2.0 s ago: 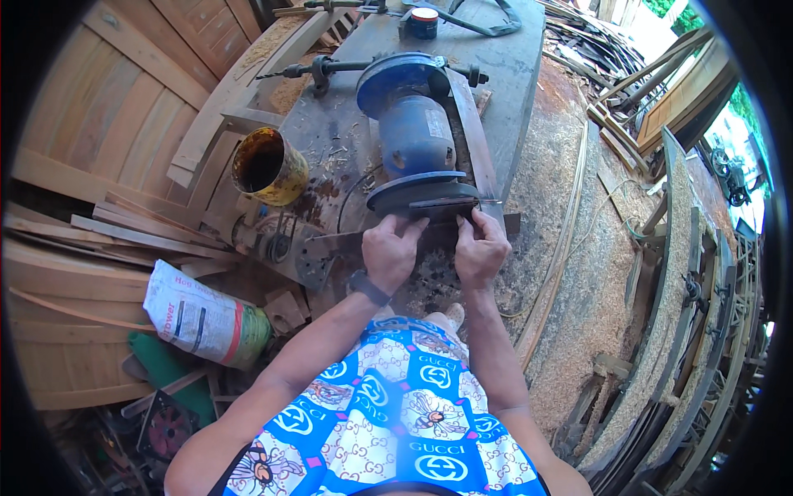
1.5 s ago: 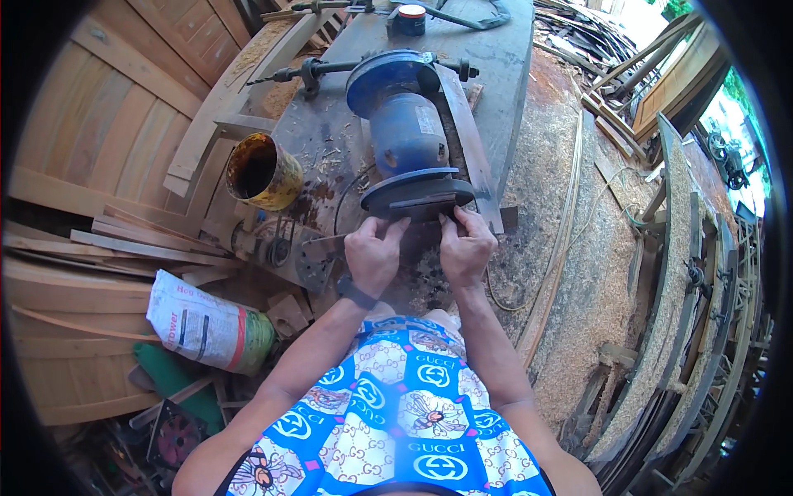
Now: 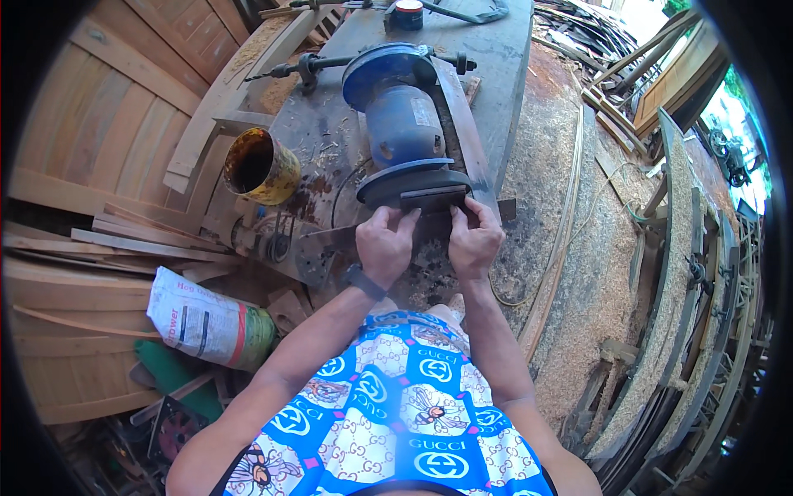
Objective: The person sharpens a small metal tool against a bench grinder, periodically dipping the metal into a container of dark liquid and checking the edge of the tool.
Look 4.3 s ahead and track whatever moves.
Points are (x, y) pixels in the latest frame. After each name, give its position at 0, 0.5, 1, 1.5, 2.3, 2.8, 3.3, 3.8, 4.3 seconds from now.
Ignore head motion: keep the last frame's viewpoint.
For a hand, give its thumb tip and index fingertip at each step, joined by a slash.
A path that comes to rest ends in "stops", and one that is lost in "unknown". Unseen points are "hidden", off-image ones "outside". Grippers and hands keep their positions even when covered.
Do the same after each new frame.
metal planer blade holder with blades: (434, 197) (438, 197) (433, 196) (423, 197) (410, 201) (400, 202) (390, 205) (401, 201) (421, 198)
left hand: (414, 210)/(403, 217) (420, 210)/(409, 215) (412, 209)/(401, 215) (402, 212)/(393, 218) (389, 215)/(379, 223) (379, 216)/(369, 226) (367, 217)/(360, 226) (381, 214)/(371, 225) (400, 212)/(389, 221)
right hand: (458, 208)/(464, 199) (462, 207)/(468, 198) (457, 208)/(463, 199) (450, 209)/(455, 199) (438, 211)/(444, 201) (429, 212)/(434, 201) (420, 213)/(424, 203) (431, 211)/(436, 201) (446, 209)/(453, 198)

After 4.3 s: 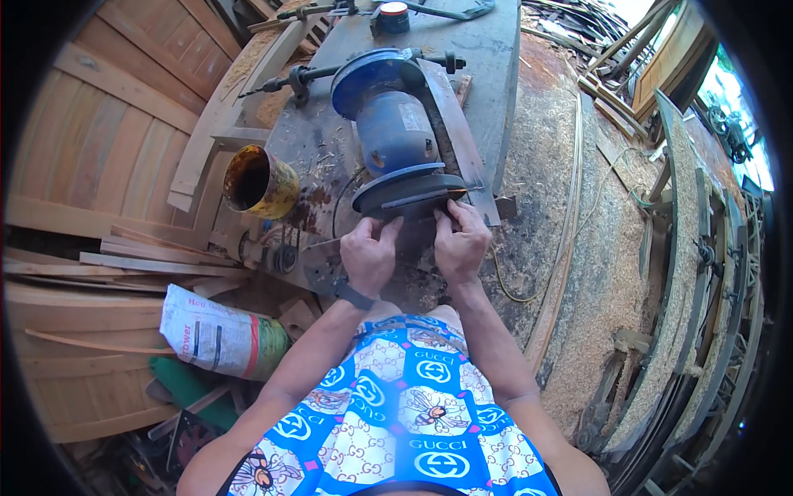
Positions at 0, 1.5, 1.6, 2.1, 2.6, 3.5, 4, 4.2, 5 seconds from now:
metal planer blade holder with blades: (415, 202) (379, 213) (381, 212) (409, 203) (428, 201) (409, 203) (398, 206) (394, 207) (410, 203)
left hand: (395, 218)/(386, 227) (357, 227)/(354, 236) (360, 226)/(356, 234) (390, 218)/(380, 228) (407, 215)/(397, 224) (390, 219)/(382, 229) (379, 221)/(374, 231) (375, 223)/(371, 232) (388, 218)/(382, 229)
right hand: (441, 211)/(447, 200) (408, 219)/(412, 209) (411, 218)/(414, 208) (438, 211)/(443, 200) (452, 208)/(458, 196) (439, 211)/(446, 198) (428, 214)/(434, 201) (423, 214)/(428, 203) (438, 212)/(443, 201)

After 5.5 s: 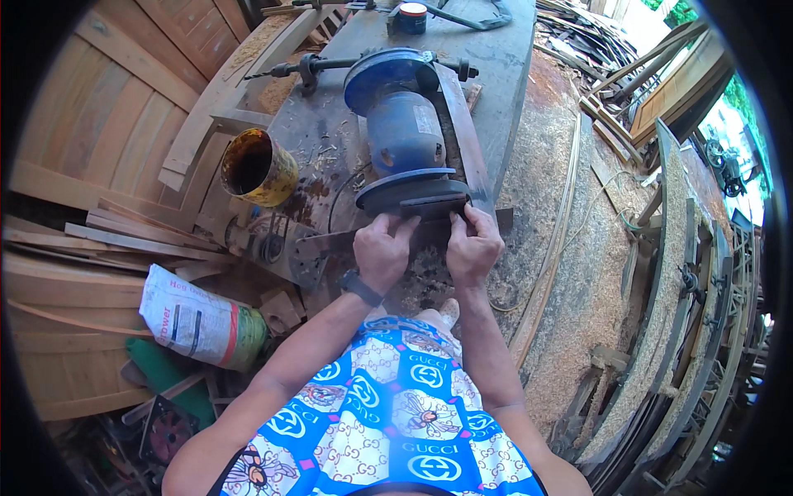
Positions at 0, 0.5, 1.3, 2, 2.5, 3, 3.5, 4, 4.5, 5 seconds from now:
metal planer blade holder with blades: (434, 205) (414, 207) (388, 207) (348, 262) (292, 266) (259, 245) (257, 236) (229, 238) stops
left hand: (412, 217)/(403, 223) (394, 220)/(386, 226) (368, 221)/(364, 228) (325, 270)/(313, 259) (273, 276)/(258, 266) (243, 258)/(232, 246) (239, 247)/(229, 238) (213, 232)/(215, 224) (217, 226)/(227, 223) (222, 222)/(233, 220)
right hand: (460, 213)/(466, 204) (443, 217)/(450, 207) (414, 217)/(422, 209) (382, 271)/(383, 262) (326, 274)/(324, 262) (284, 254)/(286, 244) (282, 246)/(286, 237) (249, 275)/(247, 264) (246, 273)/(226, 236) (242, 270)/(224, 233)

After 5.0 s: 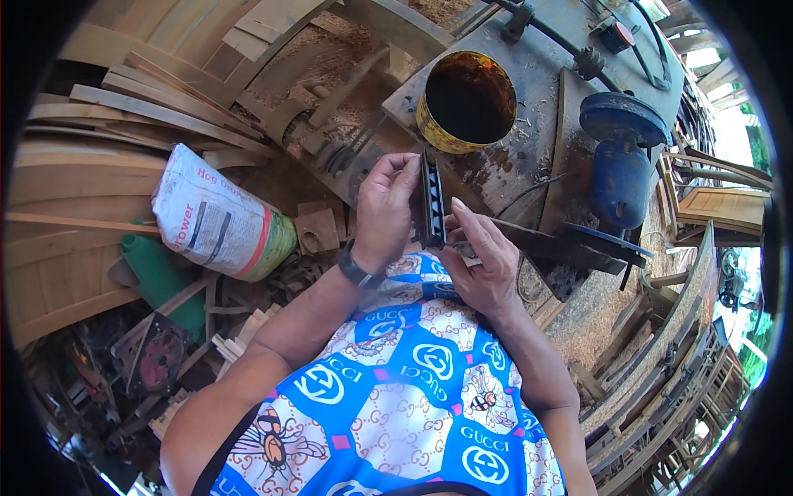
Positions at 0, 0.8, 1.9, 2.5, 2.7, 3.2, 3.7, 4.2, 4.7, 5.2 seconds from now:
metal planer blade holder with blades: (431, 200) (437, 204) (434, 219) (436, 228) (435, 227) (433, 217) (434, 219) (434, 222) (442, 241) (441, 241)
left hand: (410, 160)/(419, 161) (418, 162)/(428, 163) (429, 172)/(440, 177) (440, 181)/(450, 189) (439, 179)/(448, 187) (432, 172)/(440, 181) (430, 172)/(438, 182) (435, 178)/(445, 186) (447, 192)/(455, 196) (445, 190)/(454, 194)
right hand: (438, 248)/(449, 199) (445, 251)/(442, 218) (438, 252)/(450, 194) (458, 229)/(461, 186) (457, 227)/(462, 186) (444, 256)/(452, 217) (434, 265)/(429, 242) (426, 268)/(460, 201) (421, 278)/(432, 223) (417, 283)/(433, 225)

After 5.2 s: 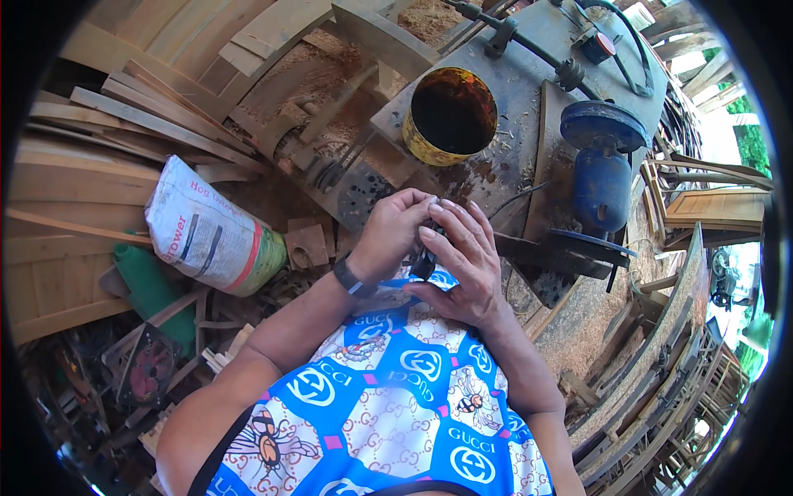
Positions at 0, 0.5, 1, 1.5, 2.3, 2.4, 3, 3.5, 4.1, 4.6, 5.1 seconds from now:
metal planer blade holder with blades: (428, 248) (430, 250) (431, 250) (431, 252) (432, 248) (434, 249) (431, 256) (433, 239) (422, 263) (426, 262) (421, 241)
left hand: (431, 200)/(439, 204) (439, 205)/(448, 213) (439, 202)/(448, 211) (442, 207)/(451, 215) (441, 214)/(459, 214) (443, 214)/(460, 215) (442, 213)/(458, 210) (444, 200)/(454, 204) (441, 262)/(450, 259) (439, 286)/(455, 263) (431, 255)/(453, 232)
right hand: (405, 288)/(419, 231) (424, 269)/(448, 193) (426, 269)/(451, 195) (427, 270)/(456, 193) (425, 275)/(477, 199) (428, 273)/(480, 201) (432, 278)/(435, 216) (429, 273)/(467, 201) (467, 283)/(439, 241) (480, 280)/(436, 244) (438, 271)/(471, 205)

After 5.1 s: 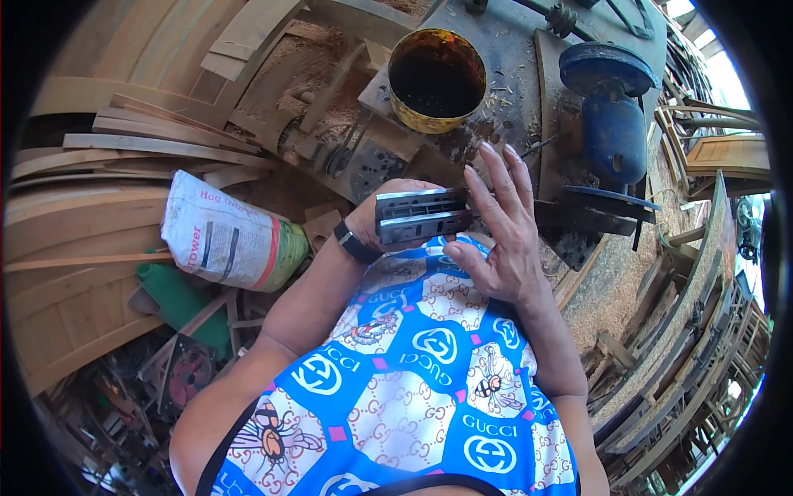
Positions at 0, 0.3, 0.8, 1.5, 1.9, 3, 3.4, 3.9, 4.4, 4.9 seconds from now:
metal planer blade holder with blades: (424, 216) (422, 206) (430, 198) hidden hidden (438, 81) (443, 77) (449, 72) (445, 67) (437, 50)
left hand: (435, 230)/(457, 202) (436, 204)/(454, 181) (440, 169)/(453, 174) (472, 85)/(461, 80) (433, 97)/(428, 89) (420, 88)/(433, 57) (455, 94)/(476, 74) (455, 129)/(481, 114) (456, 122)/(474, 108) (459, 97)/(479, 82)
right hand: (442, 247)/(469, 172) (430, 247)/(455, 170) (414, 282)/(411, 204) (497, 219)/(522, 179) (489, 217)/(505, 186) (475, 251)/(490, 221) (483, 238)/(496, 207) (415, 146)/(421, 79) (397, 122)/(395, 70) (406, 194)/(429, 127)

